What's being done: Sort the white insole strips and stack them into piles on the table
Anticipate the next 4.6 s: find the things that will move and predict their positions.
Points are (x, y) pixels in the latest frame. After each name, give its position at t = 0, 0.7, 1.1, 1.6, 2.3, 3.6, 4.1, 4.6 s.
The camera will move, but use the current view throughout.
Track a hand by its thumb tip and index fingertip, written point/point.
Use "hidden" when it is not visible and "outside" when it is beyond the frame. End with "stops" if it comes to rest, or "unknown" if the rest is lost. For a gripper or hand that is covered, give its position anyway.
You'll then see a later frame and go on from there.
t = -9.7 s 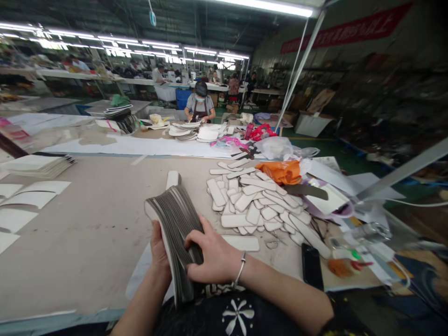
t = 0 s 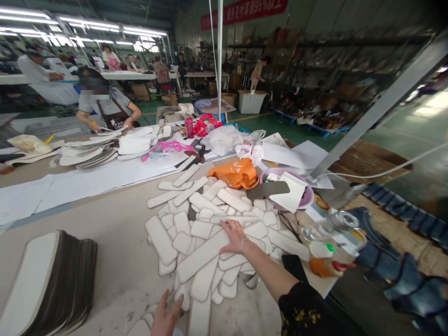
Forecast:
small bunch of white insole strips: hidden (206, 295) (208, 305) (209, 300) (217, 249) (183, 298) (161, 292) (179, 310)
long white insole strip: (204, 255) (168, 260) stops
right hand: (221, 250)/(221, 220) (226, 268)/(233, 245) (220, 287)/(217, 281) (210, 306)/(208, 283) (231, 276)/(231, 261) (187, 314)/(192, 267) (184, 319)/(180, 296) (212, 315)/(199, 287)

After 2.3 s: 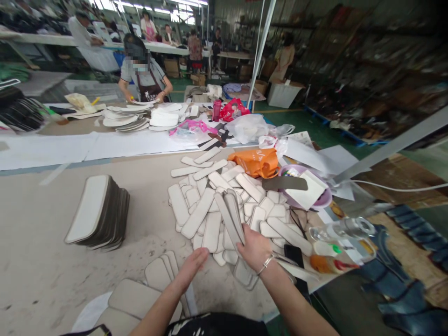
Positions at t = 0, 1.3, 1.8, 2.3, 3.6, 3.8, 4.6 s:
small bunch of white insole strips: (230, 218) (198, 247) (182, 236) (189, 258) (212, 258) (212, 267) (216, 276)
left hand: (205, 249)/(206, 250) (200, 249)/(197, 239) (181, 232)/(184, 226) unknown
right hand: (239, 242)/(241, 231) (198, 260)/(206, 228) (198, 260)/(196, 244) (216, 268)/(208, 246) (236, 273)/(236, 254) (233, 286)/(232, 256) (244, 278)/(244, 263)

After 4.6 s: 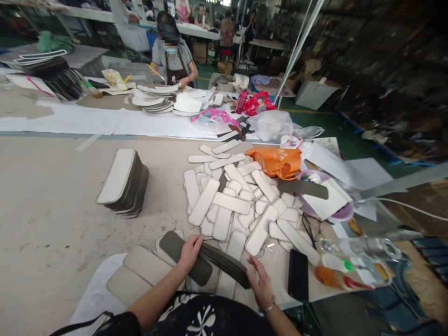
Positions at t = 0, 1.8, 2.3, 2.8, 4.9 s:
small bunch of white insole strips: (224, 262) (144, 192) (144, 192) (149, 192) (149, 192)
insole strip with dark backing: (186, 258) (186, 258) (193, 260) (194, 247) hidden
left hand: (201, 239)/(203, 243) (161, 252)/(158, 237) (161, 246)/(158, 237) (171, 226)/(175, 227) (194, 199)/(182, 196)
right hand: (248, 271)/(249, 258) (145, 193)/(149, 195) (150, 198)/(157, 195) (193, 251)/(194, 251) unknown

